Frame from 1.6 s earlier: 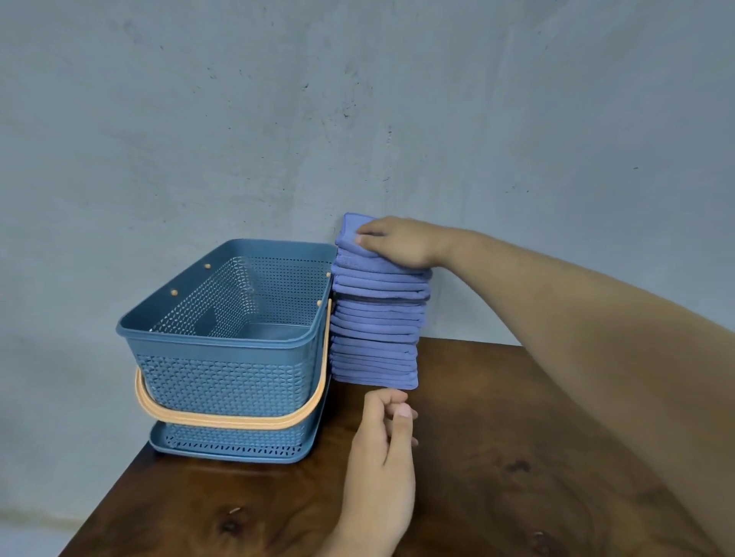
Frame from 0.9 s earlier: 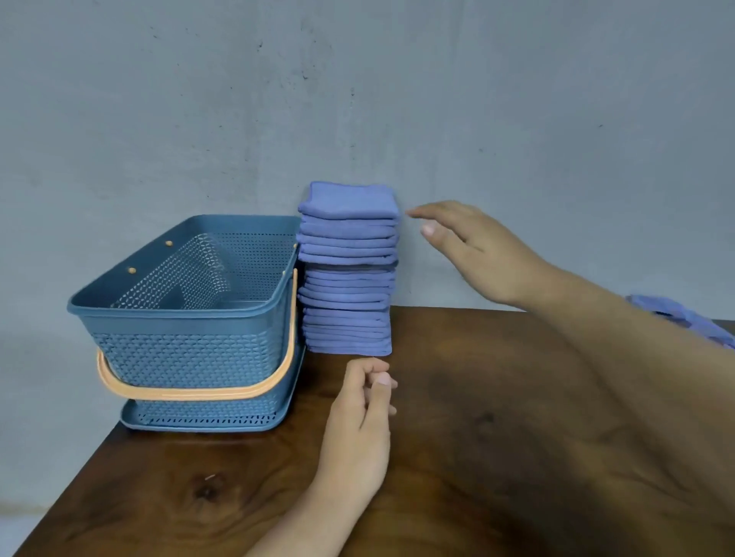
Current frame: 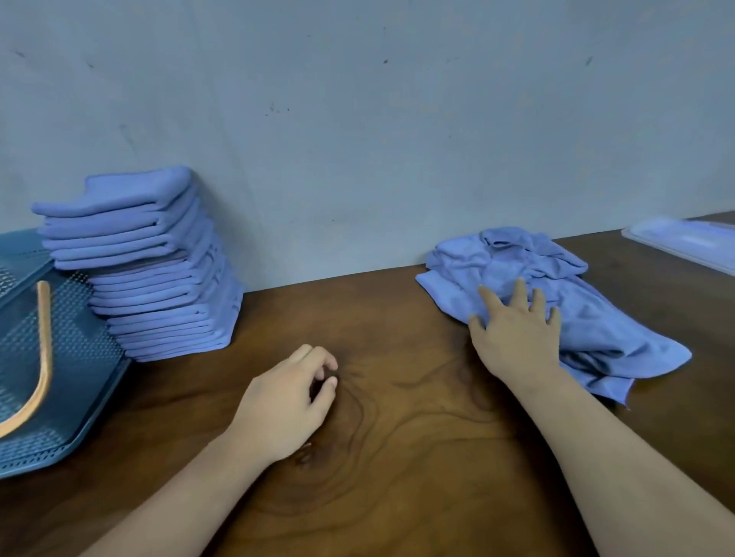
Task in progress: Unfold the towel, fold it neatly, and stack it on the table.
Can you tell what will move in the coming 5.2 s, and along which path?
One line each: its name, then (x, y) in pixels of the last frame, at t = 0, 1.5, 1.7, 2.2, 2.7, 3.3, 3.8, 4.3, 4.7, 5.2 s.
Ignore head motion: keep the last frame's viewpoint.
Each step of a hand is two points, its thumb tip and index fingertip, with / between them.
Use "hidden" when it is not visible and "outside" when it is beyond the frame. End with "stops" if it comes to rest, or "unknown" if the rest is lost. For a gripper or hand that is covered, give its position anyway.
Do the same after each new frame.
blue microfiber towel: (505, 281) (352, 404) (351, 408) (351, 436) (360, 433) (371, 417) (390, 420) (377, 410) (358, 416) (353, 445)
left hand: (334, 380)/(336, 374) (344, 355)/(355, 340) (351, 369)/(352, 383) (372, 388)/(354, 418) (310, 365)/(301, 366) (308, 345)/(317, 320) (307, 352)/(320, 342) (277, 399)/(255, 445) (261, 518)/(243, 442) (239, 541)/(254, 519)
right hand: (474, 320)/(487, 292) (367, 412)/(351, 403) (396, 351)/(386, 344) (455, 319)/(469, 299) (413, 369)/(422, 369) (406, 359)/(406, 332) (414, 332)/(423, 306) (415, 331)/(422, 319) (421, 327)/(432, 314) (424, 549)/(394, 522)

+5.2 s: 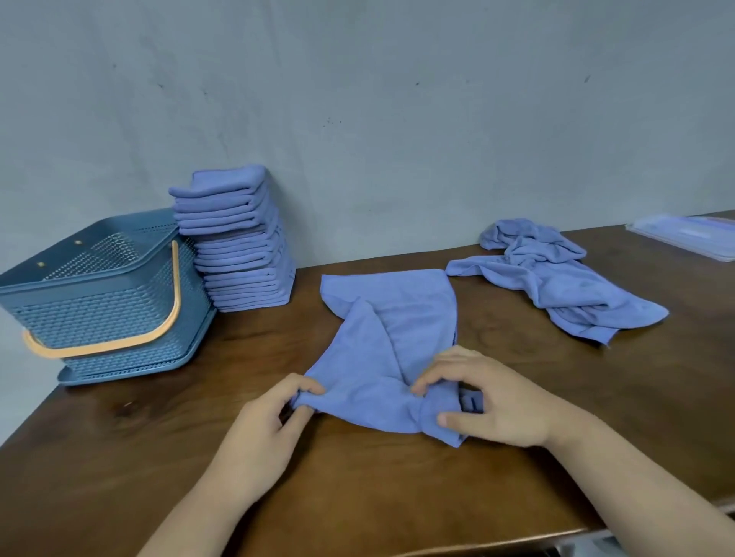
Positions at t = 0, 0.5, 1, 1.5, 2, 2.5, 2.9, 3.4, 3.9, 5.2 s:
blue microfiber towel: (388, 354) (389, 360) (377, 368) (393, 349) (395, 370) (398, 336) (401, 359) (406, 403) (405, 395) (391, 391)
left hand: (311, 407)/(322, 392) (279, 376)/(288, 365) (298, 442)/(320, 420) (311, 390)/(309, 401) (315, 371)/(315, 381) (342, 273)/(340, 274) (399, 365)/(399, 328) (399, 375)/(400, 353) (335, 331)/(338, 313) (310, 308)/(302, 302)
right hand: (437, 410)/(416, 390) (487, 322)/(482, 315) (418, 395)/(393, 379) (479, 324)/(478, 326) (487, 321)/(482, 322) (446, 287)/(448, 267) (413, 344)/(406, 312) (421, 352)/(414, 335) (438, 311)/(430, 299) (442, 314)/(431, 312)

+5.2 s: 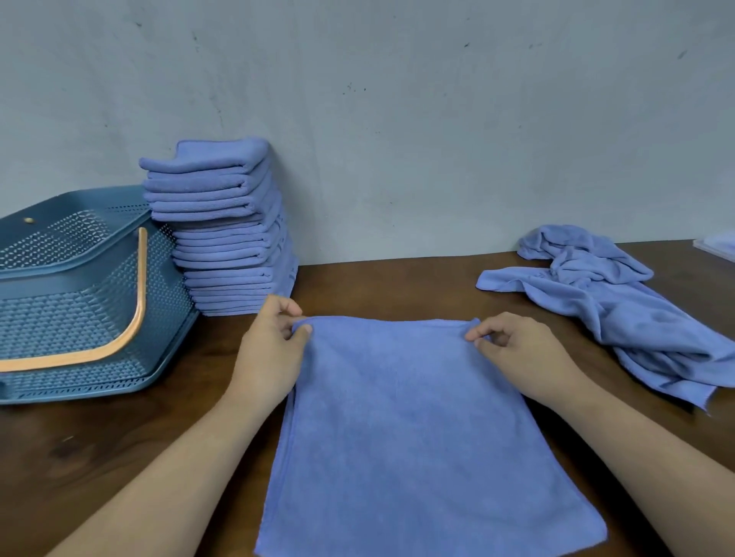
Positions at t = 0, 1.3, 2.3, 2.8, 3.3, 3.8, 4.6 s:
blue microfiber towel: (408, 436) (403, 420) (401, 419) (402, 414) (410, 414) (399, 417) (399, 417)
left hand: (312, 325)/(302, 317) (309, 335)/(312, 315) (300, 347)/(294, 324) (359, 347)/(348, 316) (302, 428)/(254, 463) (303, 410)/(285, 410) (375, 446)/(369, 385)
right hand: (478, 343)/(466, 341) (478, 332)/(465, 323) (437, 355)/(432, 319) (430, 364)/(430, 321) (431, 362)/(432, 321) (430, 363)/(432, 321) (399, 483)/(408, 399)

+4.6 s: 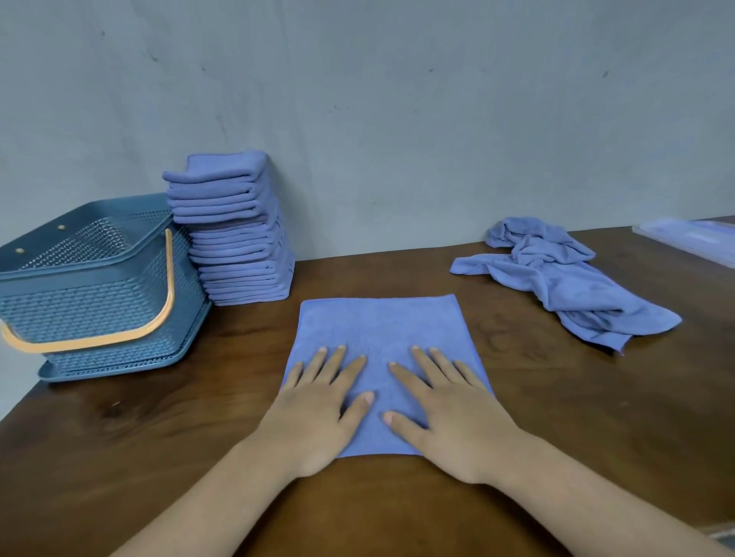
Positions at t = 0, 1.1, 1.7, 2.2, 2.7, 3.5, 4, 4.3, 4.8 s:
blue microfiber towel: (385, 373) (385, 373) (384, 368) (382, 366) (382, 365) (391, 372) (390, 329) stops
left hand: (369, 388)/(362, 347) (363, 343)/(357, 321) (401, 448)/(385, 427) (403, 444)/(385, 443) (414, 445)/(398, 427) (292, 426)/(304, 427) (310, 291)/(314, 301) (316, 327)/(323, 318) (310, 317)/(322, 303)
right hand: (387, 411)/(393, 355) (409, 347)/(406, 318) (398, 432)/(391, 386) (398, 437)/(406, 424) (425, 435)/(416, 426) (496, 398)/(480, 400) (454, 285)/(449, 290) (459, 317)/(445, 311) (469, 313)/(448, 300)

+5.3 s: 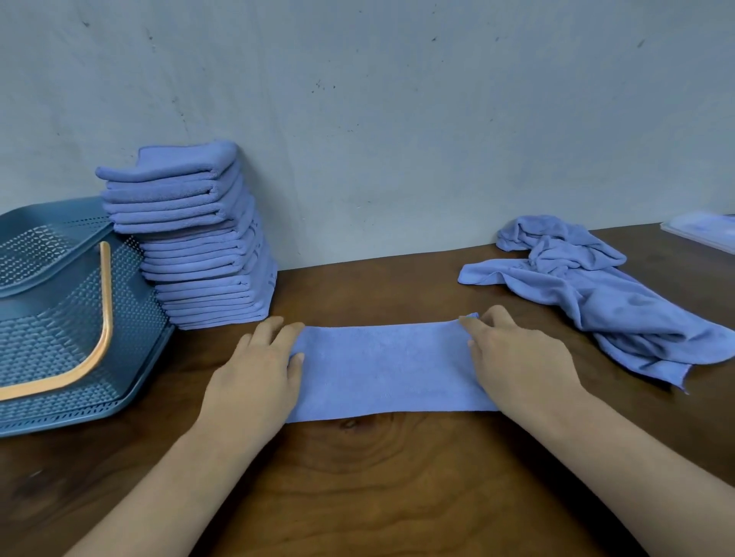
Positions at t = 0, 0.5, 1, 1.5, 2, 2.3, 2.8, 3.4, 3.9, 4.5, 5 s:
blue microfiber towel: (388, 370) (388, 383) (388, 383) (400, 391) (404, 383) (405, 386) (398, 383) (401, 384) (377, 390) (313, 402) (322, 401)
left hand: (298, 352)/(299, 322) (371, 388)/(360, 333) (353, 415)/(335, 349) (433, 398)/(424, 339) (433, 393)/(420, 334) (432, 391)/(417, 332) (423, 380)/(413, 332) (402, 403)/(405, 353) (304, 421)/(321, 385) (248, 394)/(263, 357) (257, 369)/(259, 344)
right hand: (484, 347)/(469, 323) (404, 385)/(407, 328) (443, 413)/(438, 335) (455, 350)/(460, 345) (464, 327)/(471, 303) (462, 350)/(456, 336) (463, 355)/(451, 317) (456, 390)/(454, 330) (455, 354)/(445, 313) (308, 382)/(292, 339) (321, 325)/(312, 299)

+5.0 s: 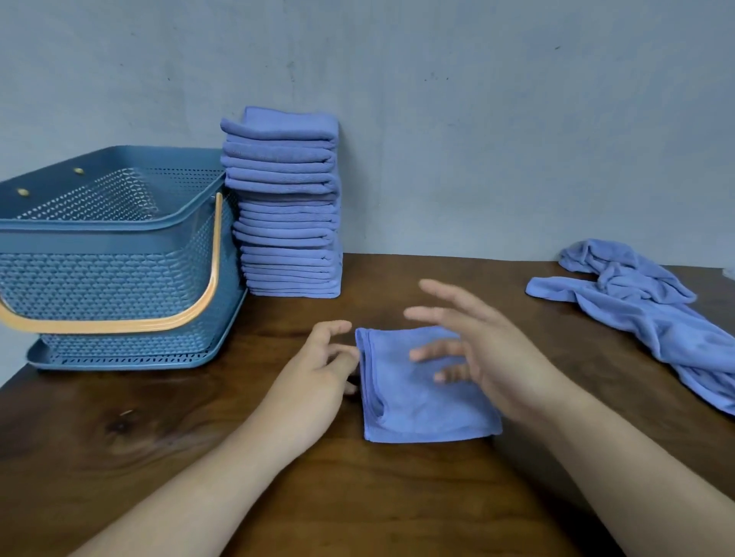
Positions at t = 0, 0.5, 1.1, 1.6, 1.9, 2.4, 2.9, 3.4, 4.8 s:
blue microfiber towel: (425, 387) (421, 387) (425, 386) (433, 387) (433, 387) (439, 382) (441, 351) (422, 356) (267, 99)
left hand: (354, 345)/(354, 321) (369, 353)/(370, 334) (380, 334)/(379, 297) (404, 378)/(394, 329) (406, 379)/(389, 328) (415, 379)/(402, 329) (410, 326)/(410, 309) (375, 299)/(371, 324) (257, 273)/(281, 278)
right hand: (433, 312)/(422, 285) (435, 378)/(419, 347) (419, 411)/(418, 335) (426, 405)/(422, 335) (457, 353)/(458, 321) (459, 340)/(463, 348) (471, 320)/(461, 291) (440, 323)/(429, 301) (318, 110)/(304, 105)

